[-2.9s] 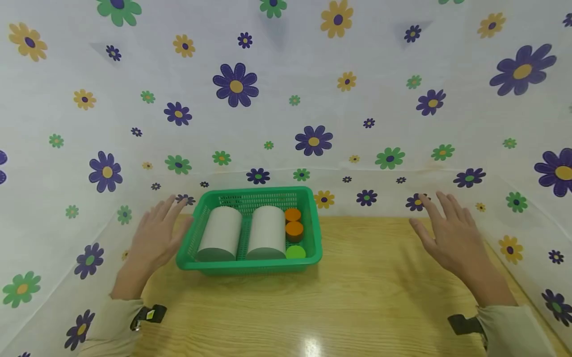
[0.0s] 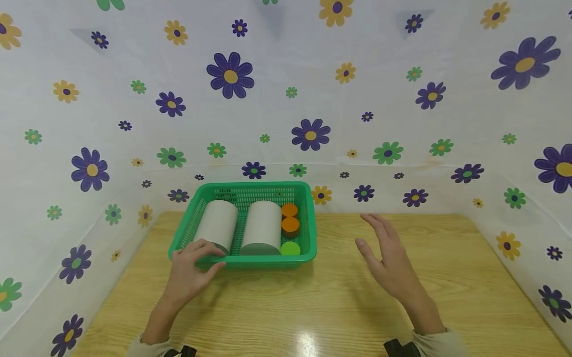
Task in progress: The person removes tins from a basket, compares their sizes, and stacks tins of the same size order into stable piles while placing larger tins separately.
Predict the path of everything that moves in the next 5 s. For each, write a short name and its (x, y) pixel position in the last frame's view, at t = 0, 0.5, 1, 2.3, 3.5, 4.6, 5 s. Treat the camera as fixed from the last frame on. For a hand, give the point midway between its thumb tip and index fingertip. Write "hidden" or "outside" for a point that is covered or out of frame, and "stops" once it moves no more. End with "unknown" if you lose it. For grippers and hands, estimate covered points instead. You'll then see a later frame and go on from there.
small green tin: (290, 249) (290, 249) (290, 249) (285, 249) (285, 243) (304, 231) (324, 228)
right hand: (359, 226) (330, 223) (308, 230) (285, 244) (286, 241) (298, 229) (316, 227)

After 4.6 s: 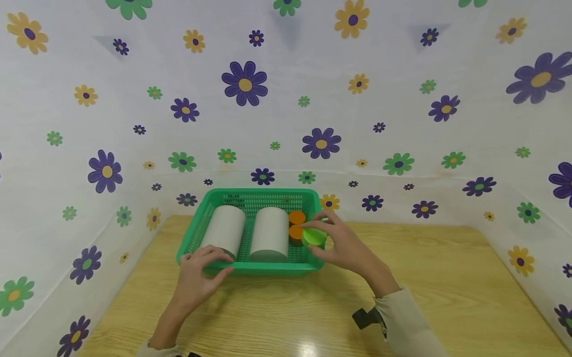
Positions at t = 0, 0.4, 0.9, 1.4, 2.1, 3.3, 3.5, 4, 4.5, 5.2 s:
small green tin: (314, 238) (333, 236) (355, 228) (361, 224) (360, 230) (357, 239) stops
right hand: (307, 236) (325, 234) (348, 225) (356, 221) (356, 226) (355, 234) (356, 232) (355, 223) (338, 227) (307, 229)

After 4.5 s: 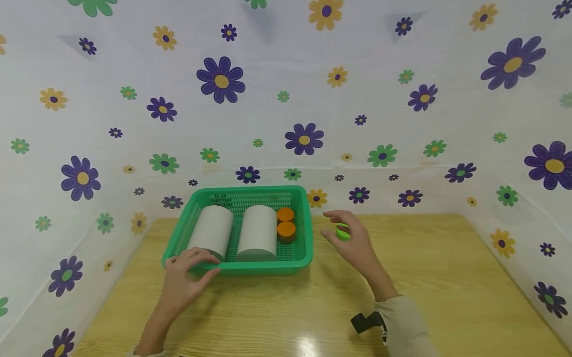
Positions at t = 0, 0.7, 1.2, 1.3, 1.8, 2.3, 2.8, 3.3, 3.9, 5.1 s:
small orange tin: (286, 232) (286, 232) (286, 230) (285, 230) (281, 232) (280, 231) (279, 230) (277, 228) (287, 222) (324, 223)
right hand: (324, 222) (294, 226) (285, 228) (283, 229) (278, 230) (280, 233) (277, 231) (274, 228) (282, 222) (318, 219)

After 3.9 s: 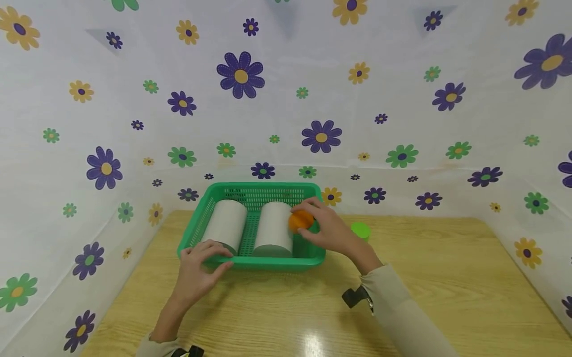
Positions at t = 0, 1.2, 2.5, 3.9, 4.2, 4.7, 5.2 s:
small orange tin: (301, 220) (339, 223) (364, 219) (362, 224) stops
right hand: (297, 220) (333, 218) (360, 215) (360, 220) (361, 218) (348, 212) (315, 208)

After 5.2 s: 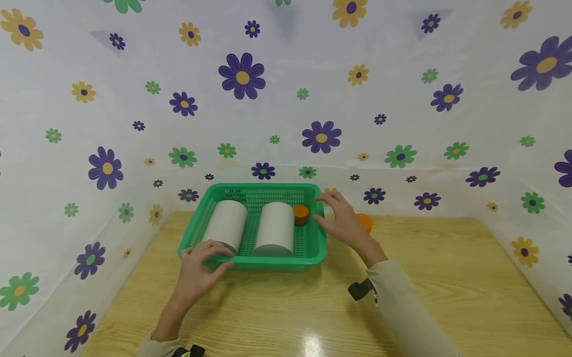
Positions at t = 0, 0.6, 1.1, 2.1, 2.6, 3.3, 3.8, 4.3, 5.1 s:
small orange tin: (301, 214) (301, 214) (297, 211) (294, 213) (293, 207) (302, 203) (315, 206) (330, 207) (358, 203)
right hand: (315, 208) (300, 208) (295, 210) (293, 214) (292, 209) (298, 203) (310, 204) (326, 207) (356, 202)

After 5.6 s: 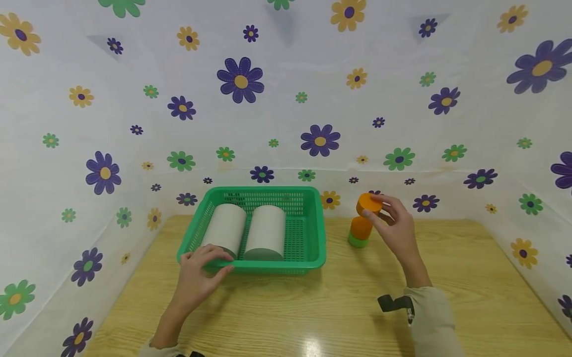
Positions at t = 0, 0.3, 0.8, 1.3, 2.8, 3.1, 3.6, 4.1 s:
small orange tin: (369, 205) (368, 210) (366, 215) stops
right hand: (368, 204) (369, 207) (365, 211) (366, 215) (354, 209) (337, 214) (301, 217) (279, 215)

